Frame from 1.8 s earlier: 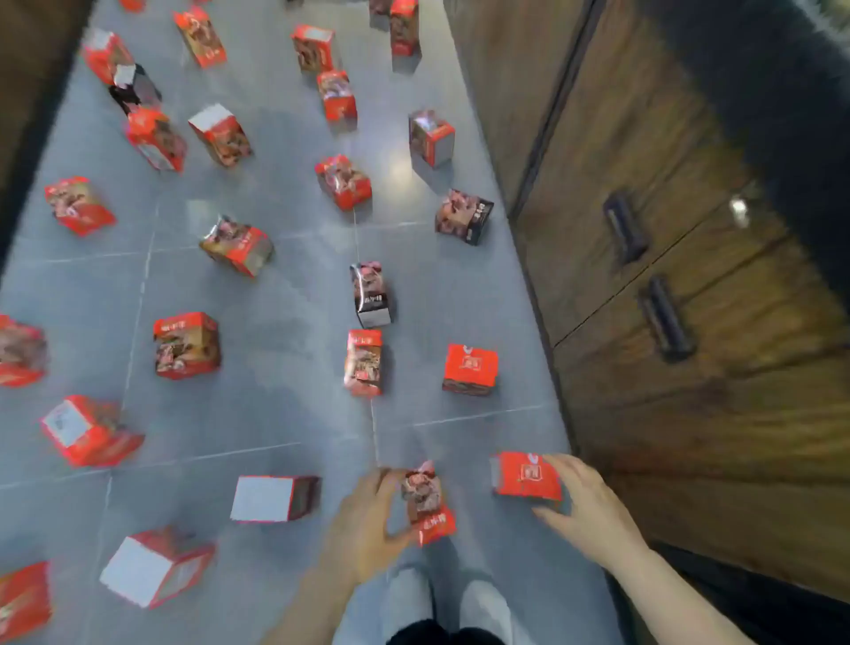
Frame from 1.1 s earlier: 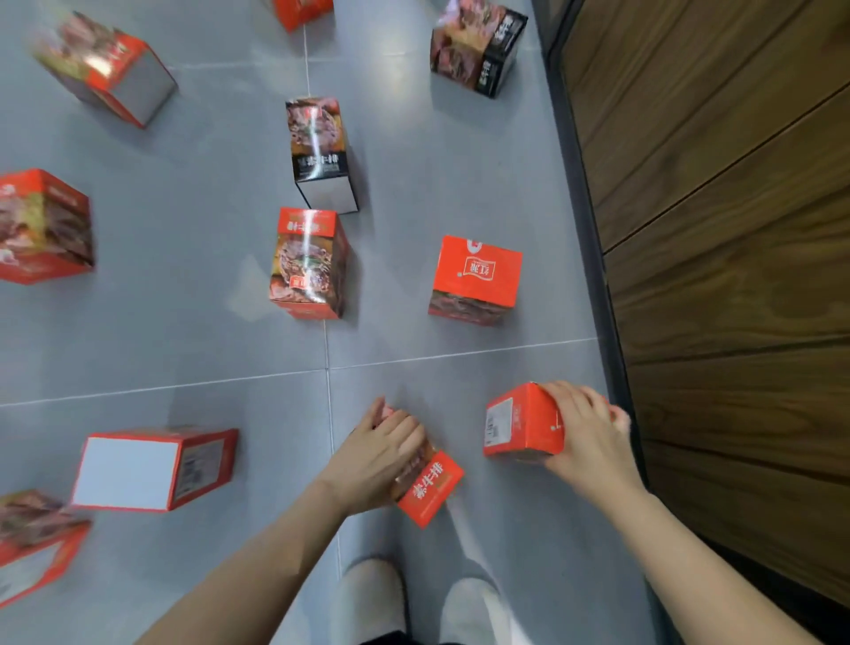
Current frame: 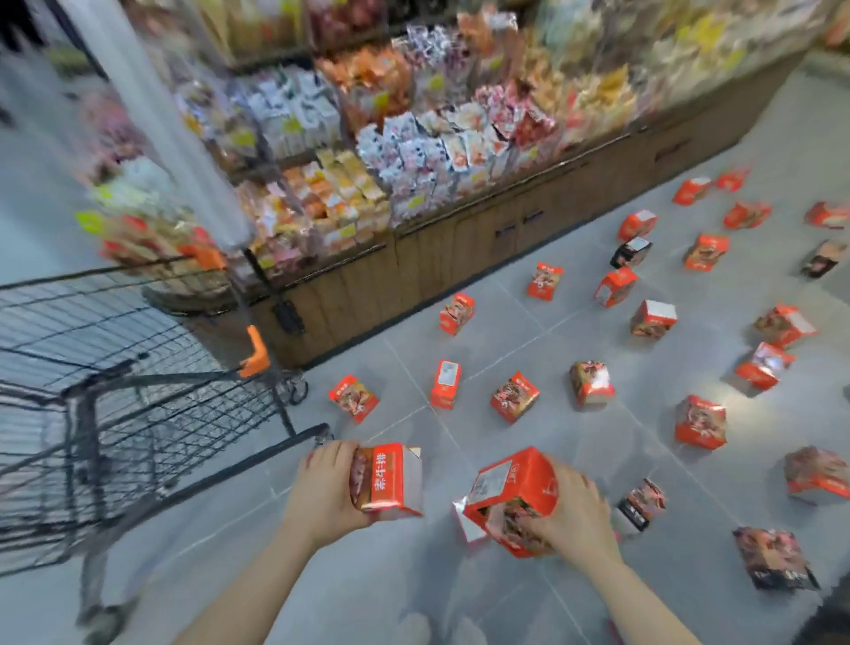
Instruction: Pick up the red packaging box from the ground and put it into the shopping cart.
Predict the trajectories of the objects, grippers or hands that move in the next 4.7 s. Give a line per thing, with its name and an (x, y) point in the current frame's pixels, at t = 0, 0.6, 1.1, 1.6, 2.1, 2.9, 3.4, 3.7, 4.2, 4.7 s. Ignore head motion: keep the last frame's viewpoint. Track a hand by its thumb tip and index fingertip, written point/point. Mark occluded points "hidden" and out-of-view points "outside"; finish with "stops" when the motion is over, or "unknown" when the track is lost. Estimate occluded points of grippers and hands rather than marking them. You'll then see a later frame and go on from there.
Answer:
red snack box: (386, 480) (43, 385) outside outside (2, 414) outside outside outside (56, 398) outside
red snack box: (513, 500) (257, 356) (62, 313) (17, 361) (44, 385) (55, 377) stops
left hand: (386, 518)/(361, 455) (83, 418)/(39, 359) outside outside (36, 427)/outside outside outside (33, 386)/(4, 364) (56, 436)/(40, 403) (28, 377)/(14, 363)
right hand: (516, 514)/(542, 453) (251, 367)/(264, 296) (47, 318)/(50, 255) (5, 365)/outside (45, 397)/(29, 364) (30, 355)/(14, 328) (21, 345)/(24, 310) (48, 293)/(37, 262) (71, 306)/(60, 275) (59, 294)/(38, 260)

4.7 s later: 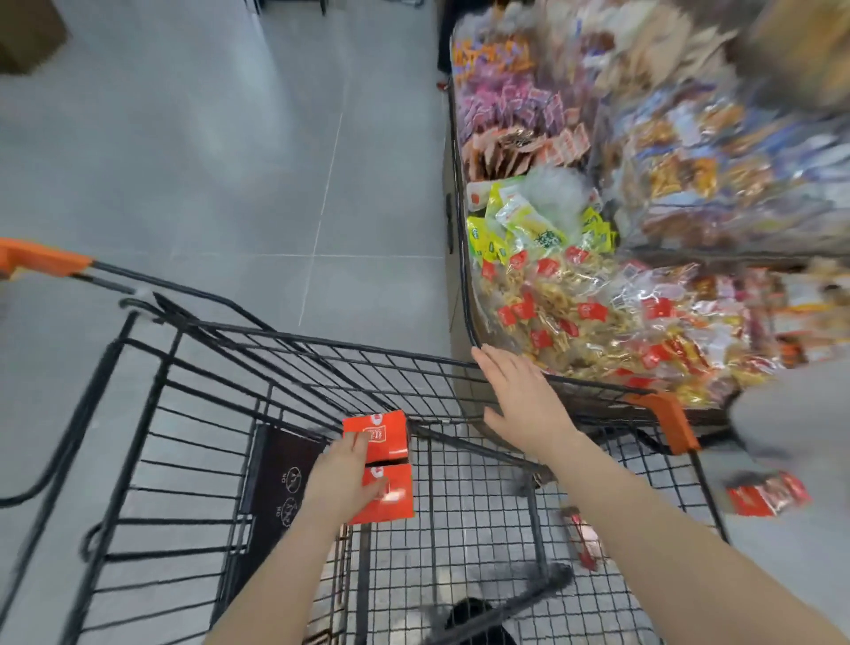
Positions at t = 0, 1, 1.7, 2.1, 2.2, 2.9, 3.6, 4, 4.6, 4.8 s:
red snack box: hidden outside outside outside outside outside outside outside outside (630, 565)
left hand: (389, 478)/(369, 433) outside outside outside outside outside outside outside outside/(431, 598) outside/(414, 549)
right hand: (482, 404)/(476, 344) outside outside outside outside outside outside outside outside/(746, 565) (627, 576)/(643, 463)

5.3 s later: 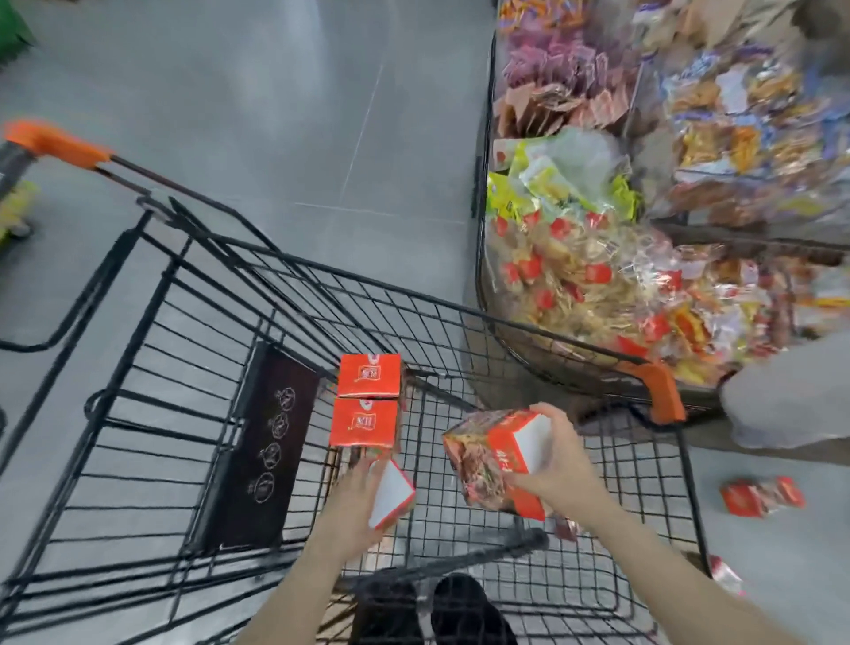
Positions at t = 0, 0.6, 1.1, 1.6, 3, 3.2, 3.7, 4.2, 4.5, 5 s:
red snack box: (388, 493) (375, 510) (375, 510) (377, 494) (477, 427) (486, 432) (420, 435) (419, 431) (449, 445) (449, 445)
red snack box: (498, 461) (481, 427) (466, 436) (429, 386) stops
left hand: (393, 524)/(385, 449) (458, 480)/(451, 427) (458, 470)/(455, 384) (385, 534)/(373, 462) (458, 463)/(458, 366) (474, 469)/(478, 390) (371, 475)/(366, 397) (374, 461)/(374, 402) (456, 423)/(455, 387) outside
right hand: (496, 474)/(527, 407) (505, 455)/(538, 387) (480, 468)/(482, 393) (449, 411)/(446, 367) (493, 447)/(492, 368) (481, 465)/(490, 381) (443, 487)/(432, 420) (426, 452)/(425, 392) (517, 443)/(524, 400) outside

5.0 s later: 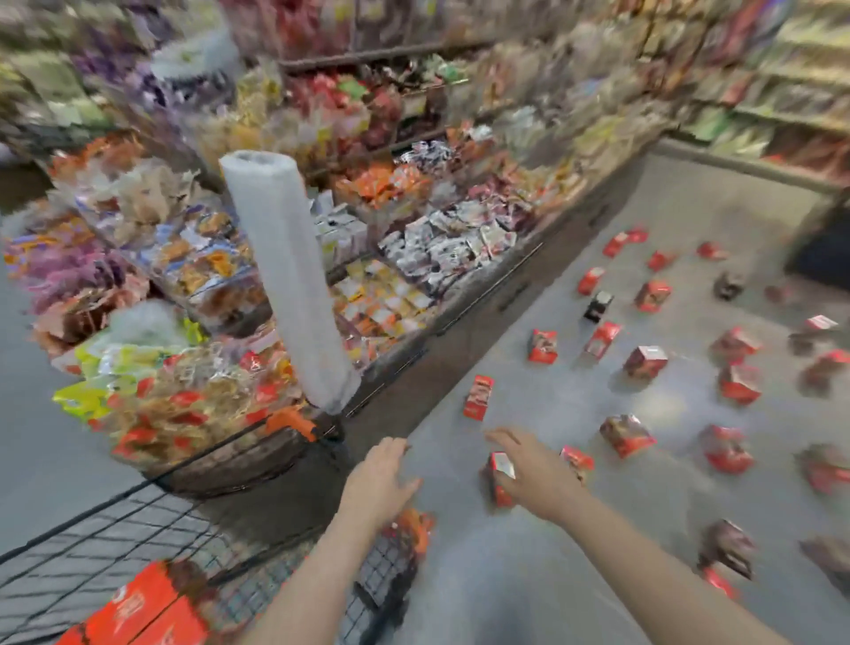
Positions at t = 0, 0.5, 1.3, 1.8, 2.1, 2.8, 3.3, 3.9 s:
red snack box: (406, 532) (406, 532) (406, 532) (406, 532) (406, 532) (412, 517) (454, 425) (494, 443)
red snack box: (502, 479) (502, 479) (502, 479) (502, 479) (494, 470) (454, 463) (478, 386) (504, 380)
left hand: (422, 474)/(408, 444) (584, 458)/(561, 437) (469, 428)/(446, 430) (439, 513)/(415, 515) (440, 522)/(413, 526) (425, 500)/(386, 525) (478, 428)/(418, 428) (516, 457)/(433, 441)
right hand: (494, 471)/(487, 435) (690, 481)/(683, 453) (542, 401)/(539, 397) (490, 477)/(499, 452) (488, 479)/(492, 452) (455, 467)/(444, 443) (487, 390)/(459, 368) (514, 378)/(476, 356)

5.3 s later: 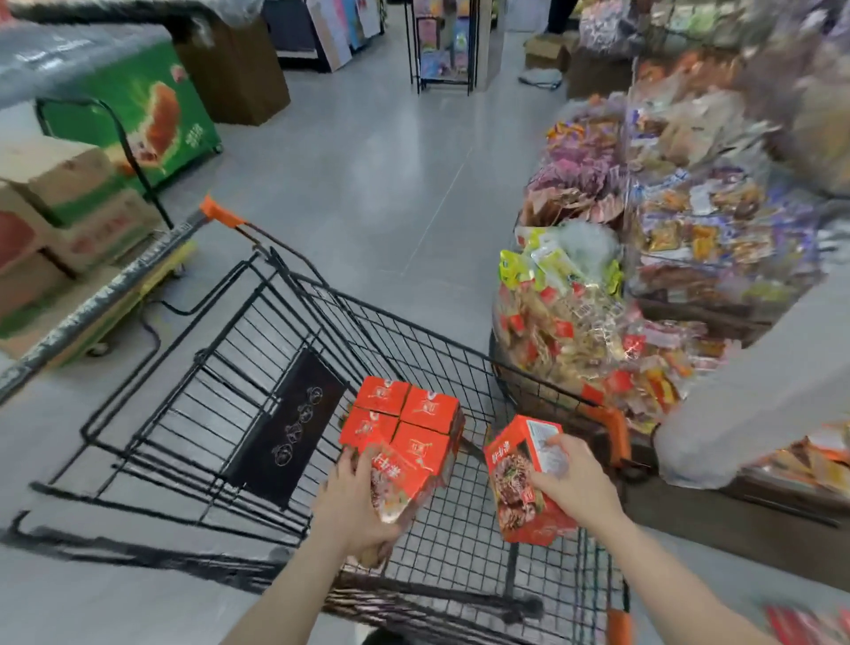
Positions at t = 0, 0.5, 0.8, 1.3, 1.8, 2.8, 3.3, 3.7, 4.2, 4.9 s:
red snack box: (390, 492) (352, 477) (334, 472) (334, 472) (334, 472) (388, 493) (445, 456) (451, 485) (452, 501) (467, 455)
red snack box: (529, 479) (457, 491) (455, 486) (461, 489) (487, 440) (481, 424) stops
left hand: (411, 524)/(371, 441) (354, 536)/(363, 462) (410, 517)/(421, 445) (443, 522)/(465, 462) (414, 483)/(412, 426) (367, 536)/(390, 461) (446, 490)/(464, 415) (452, 478)/(451, 446) (428, 530)/(428, 497) (415, 478)/(427, 430)
right hand: (527, 472)/(545, 441) (452, 482)/(483, 475) (462, 467)/(491, 473) (459, 472)/(486, 439) (492, 463)/(510, 418) (433, 508)/(448, 455) (445, 528)/(468, 456) (504, 501)/(513, 477) (460, 542)/(486, 523) (472, 471)/(501, 477)

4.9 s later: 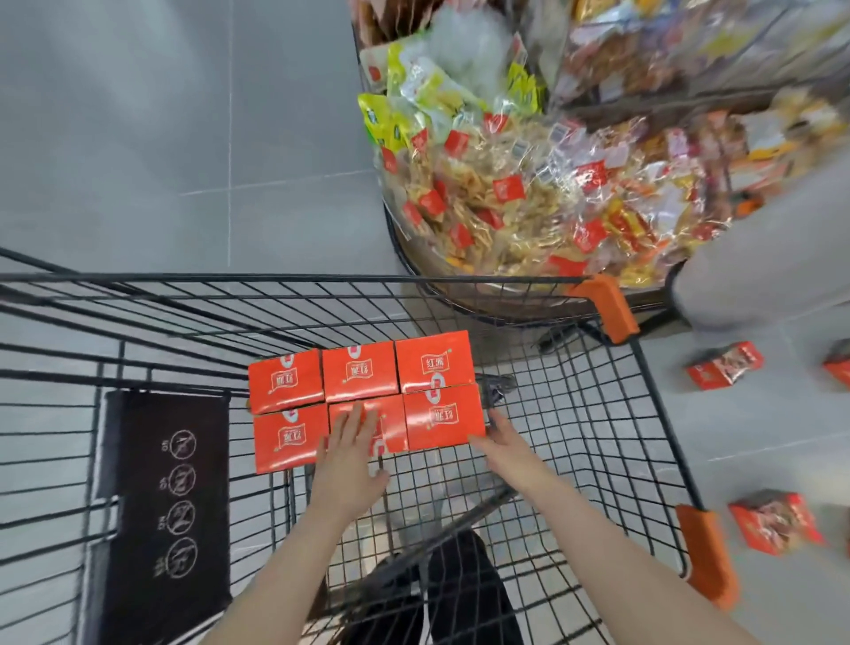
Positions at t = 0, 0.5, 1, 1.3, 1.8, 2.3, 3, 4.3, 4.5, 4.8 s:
left hand: (385, 466)/(373, 401) (412, 415)/(410, 370) outside unknown
right hand: (456, 429)/(482, 407) (535, 421)/(537, 383) outside unknown

